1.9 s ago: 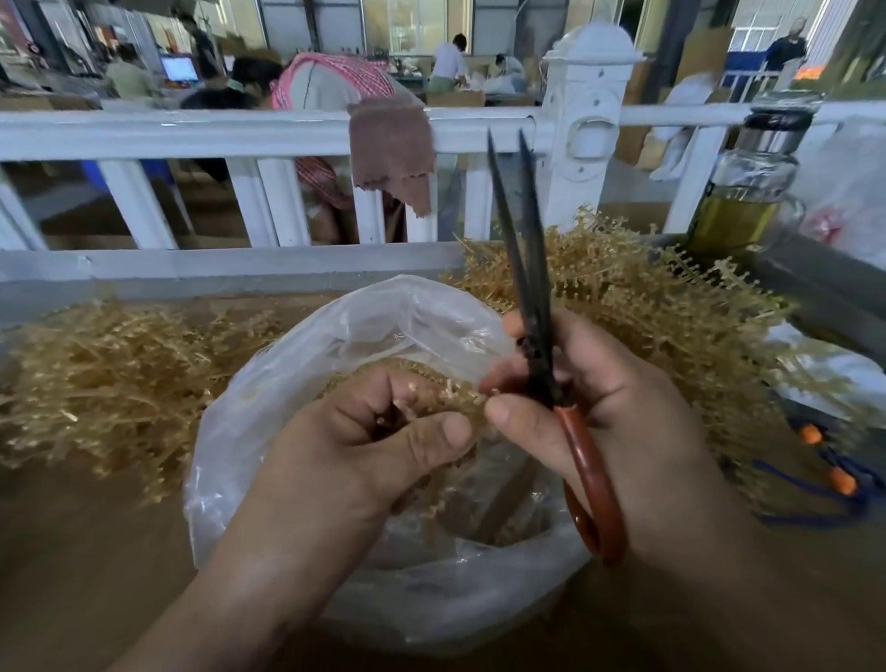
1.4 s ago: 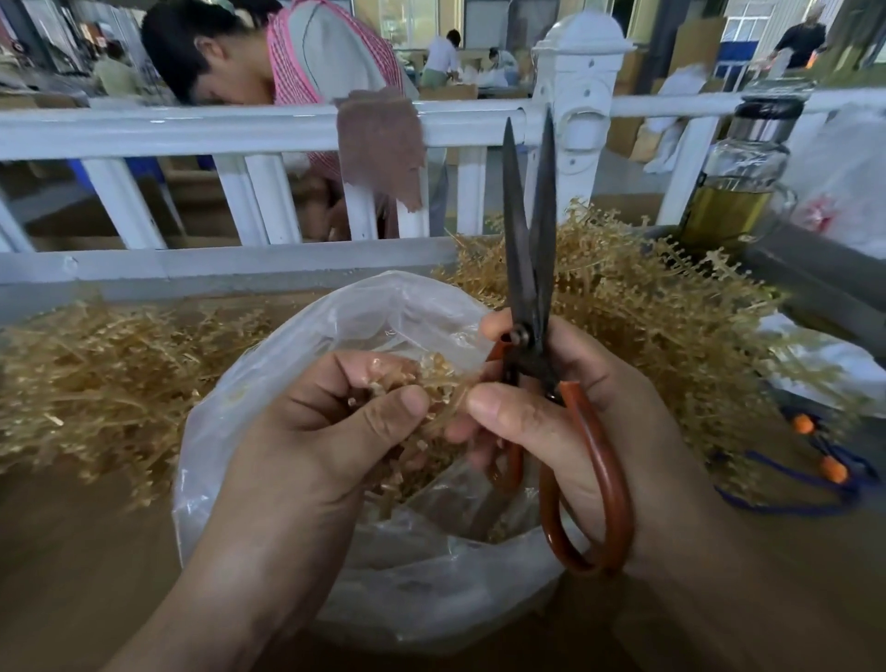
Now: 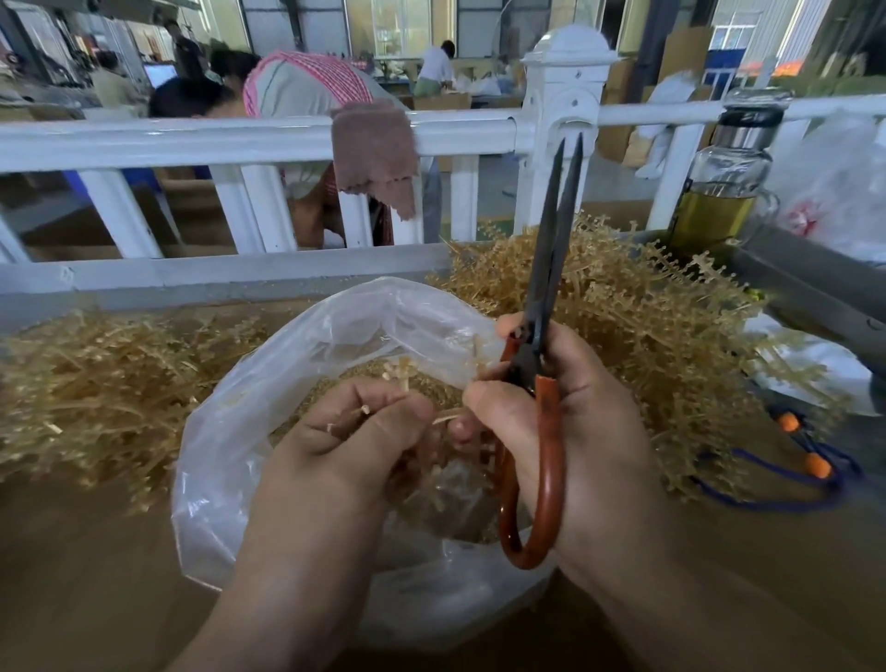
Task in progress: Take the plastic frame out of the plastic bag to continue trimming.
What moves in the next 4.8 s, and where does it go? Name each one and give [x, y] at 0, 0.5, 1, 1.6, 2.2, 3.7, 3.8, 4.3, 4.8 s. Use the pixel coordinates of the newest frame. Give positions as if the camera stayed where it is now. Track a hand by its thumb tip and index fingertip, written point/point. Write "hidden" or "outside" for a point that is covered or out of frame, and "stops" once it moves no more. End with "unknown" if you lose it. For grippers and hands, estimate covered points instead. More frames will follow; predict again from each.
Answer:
red-handled scissors: [527, 363] [518, 365] [517, 361] [522, 364] [497, 386] [517, 431] stops
amber plastic sprue frame: [426, 420] [430, 415] [420, 426] [431, 429] [415, 413] [310, 370] stops
left hand: [447, 419]/[426, 425] [439, 411]/[427, 403] [412, 427]/[425, 411] [449, 497]/[429, 447] [433, 450]/[422, 439] [339, 379]/[344, 384] [340, 383]/[345, 388] [351, 394]/[347, 395] [344, 391]/[348, 393]
right hand: [459, 394]/[480, 333] [455, 408]/[464, 337] [455, 408]/[468, 329] [454, 409]/[463, 332] [440, 422]/[451, 326] [463, 493]/[464, 416] [467, 494]/[465, 419] [466, 494]/[480, 428] [461, 504]/[486, 446]

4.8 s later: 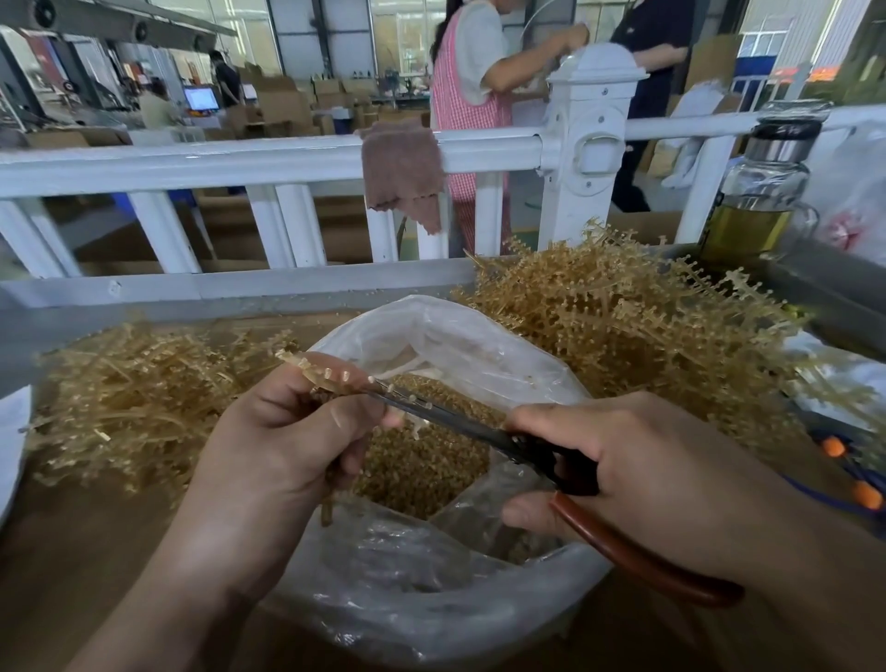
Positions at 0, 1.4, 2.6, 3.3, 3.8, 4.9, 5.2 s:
right hand: [493, 526]/[517, 467] [503, 503]/[490, 423] [506, 509]/[479, 426] [503, 512]/[481, 440] [489, 510]/[479, 441] [504, 508]/[490, 448] [510, 506]/[492, 445]

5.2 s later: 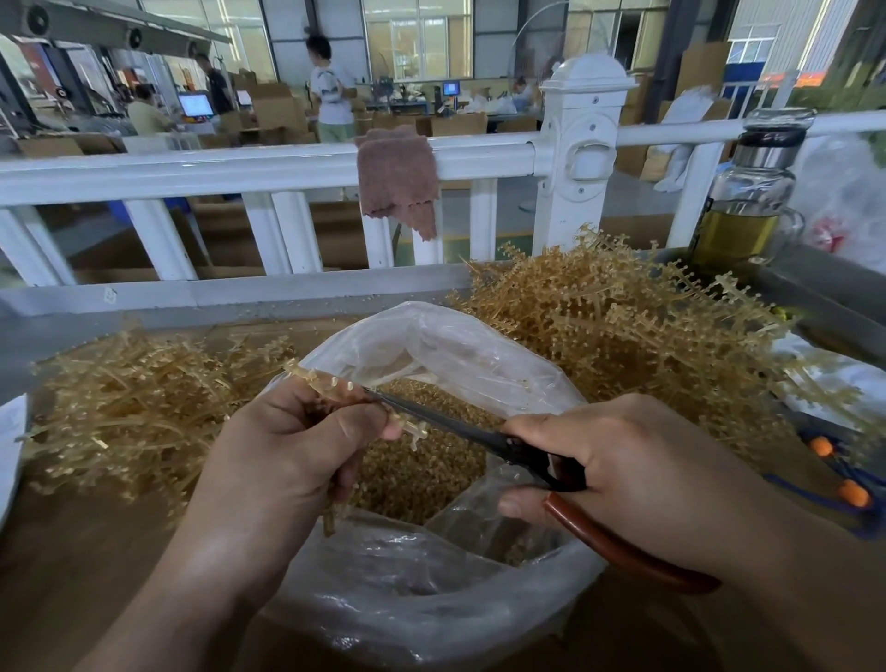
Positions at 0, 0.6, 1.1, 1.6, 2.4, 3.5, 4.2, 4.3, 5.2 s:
amber plastic sprue frame: [352, 400] [353, 401] [355, 411] [370, 402] [369, 409] [384, 413] stops
left hand: [380, 420]/[385, 423] [387, 420]/[385, 425] [355, 393]/[385, 424] [377, 398]/[376, 399] [372, 399]/[375, 402] [392, 408]/[387, 410] [390, 402]/[390, 408] stops
right hand: [502, 507]/[486, 449] [507, 509]/[486, 447] [487, 479]/[486, 437] [476, 502]/[477, 429] [487, 507]/[481, 421] [500, 502]/[490, 438] [500, 498]/[486, 426] [497, 499]/[477, 421] [489, 503]/[467, 401]

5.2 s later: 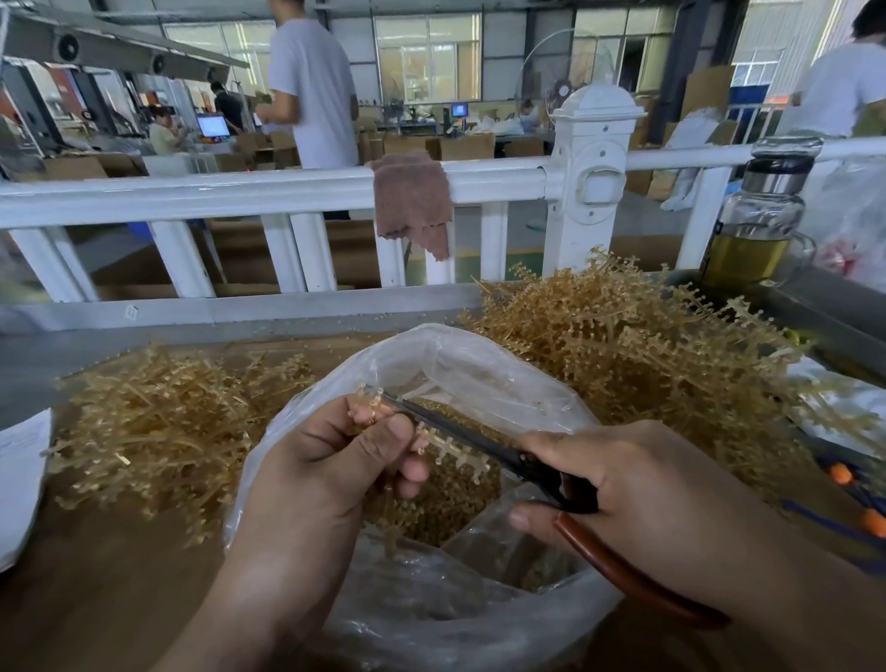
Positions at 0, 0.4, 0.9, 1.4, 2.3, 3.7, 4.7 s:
amber plastic sprue frame: [406, 438] [406, 437] [404, 440] [403, 445] [402, 446] [411, 455] [414, 459]
left hand: [408, 425]/[411, 437] [400, 422]/[402, 443] [402, 421]/[410, 442] [405, 421]/[414, 451] [402, 421]/[397, 423] [408, 426]/[416, 436] [403, 426]/[415, 456]
right hand: [508, 529]/[484, 425] [517, 530]/[487, 441] [528, 524]/[499, 459] [504, 527]/[523, 499] [514, 532]/[512, 468] [518, 522]/[516, 475] [517, 526]/[514, 481]

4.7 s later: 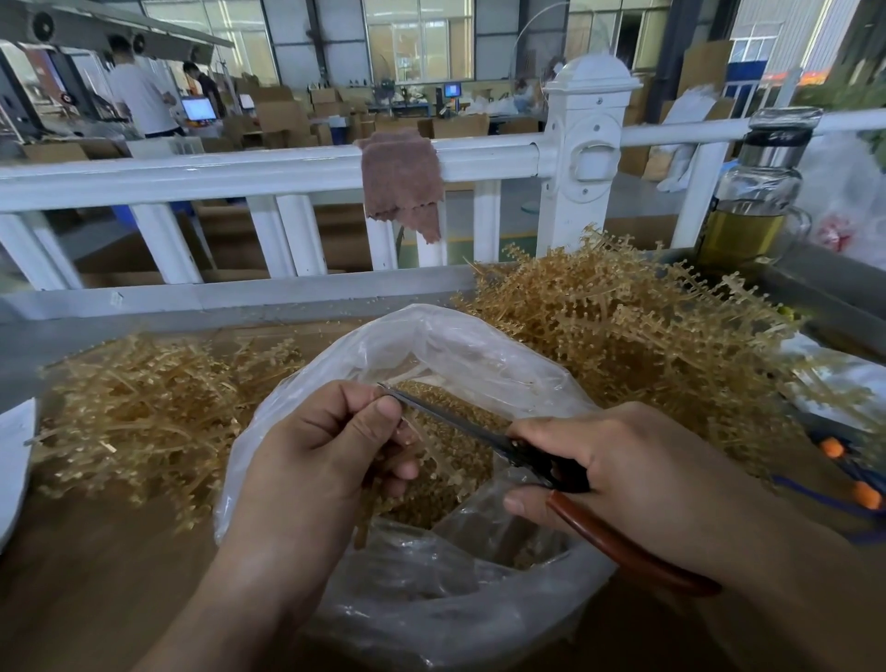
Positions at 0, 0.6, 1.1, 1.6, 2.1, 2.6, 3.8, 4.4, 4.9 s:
red-handled scissors: [543, 464] [540, 468] [537, 472] [523, 425] [567, 391] [556, 394] [566, 384] [546, 445] [545, 456]
amber plastic sprue frame: [403, 439] [404, 440] [404, 445] [432, 452] [470, 442] [457, 434] [477, 446] [324, 370] [302, 349]
left hand: [391, 406]/[404, 436] [391, 403]/[406, 436] [389, 410]/[405, 443] [417, 418]/[452, 426] [481, 463]/[486, 421] [481, 492]/[473, 437] [518, 483]/[497, 459] [357, 383]/[337, 383] [332, 363]/[315, 366]
right hand: [508, 504]/[506, 459] [498, 501]/[508, 469] [494, 505]/[507, 474] [469, 470]/[459, 414] [504, 416]/[508, 351] [503, 415]/[504, 363] [505, 405]/[514, 364] [496, 485]/[467, 417] [504, 511]/[484, 416]

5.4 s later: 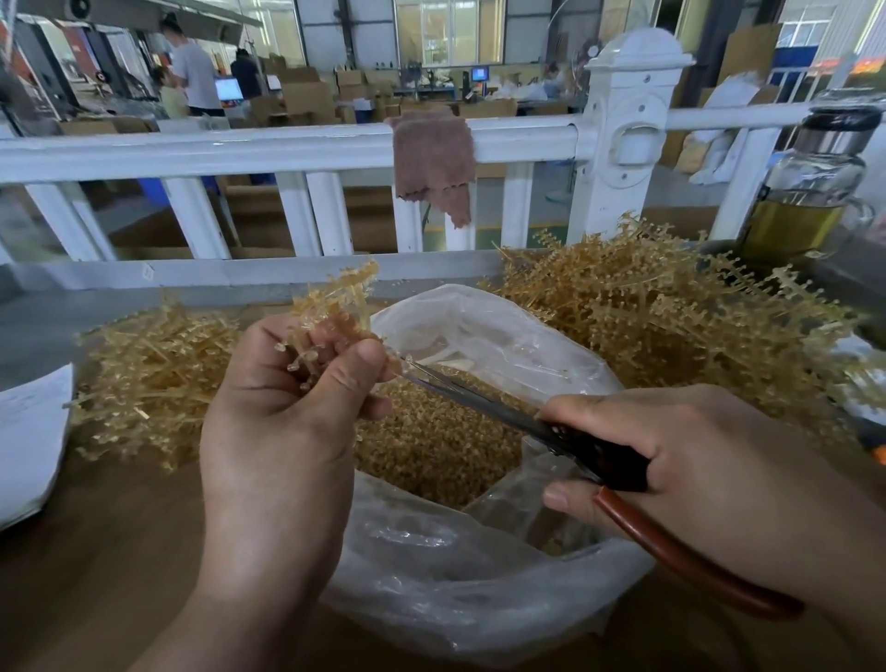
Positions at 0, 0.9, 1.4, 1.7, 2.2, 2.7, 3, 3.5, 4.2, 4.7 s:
amber plastic sprue frame: [339, 326] [346, 329] [349, 329] [344, 328] [367, 333] [364, 336] [361, 339] [365, 340] [373, 345] [381, 358]
left hand: [369, 343]/[352, 342] [370, 344]/[363, 344] [374, 344]/[364, 351] [369, 343]/[361, 347] [386, 351]/[367, 355] [387, 358]/[372, 359] [387, 361]/[374, 361] [388, 358]/[378, 357] [399, 363]/[381, 366] [389, 353]/[399, 359]
right hand: [549, 500]/[531, 439] [548, 505]/[534, 460] [557, 498]/[525, 430] [553, 496]/[527, 431] [548, 490]/[531, 440] [545, 490]/[536, 449] [540, 488]/[538, 448] [531, 486]/[523, 421] [545, 491]/[526, 441] [530, 498]/[514, 436]

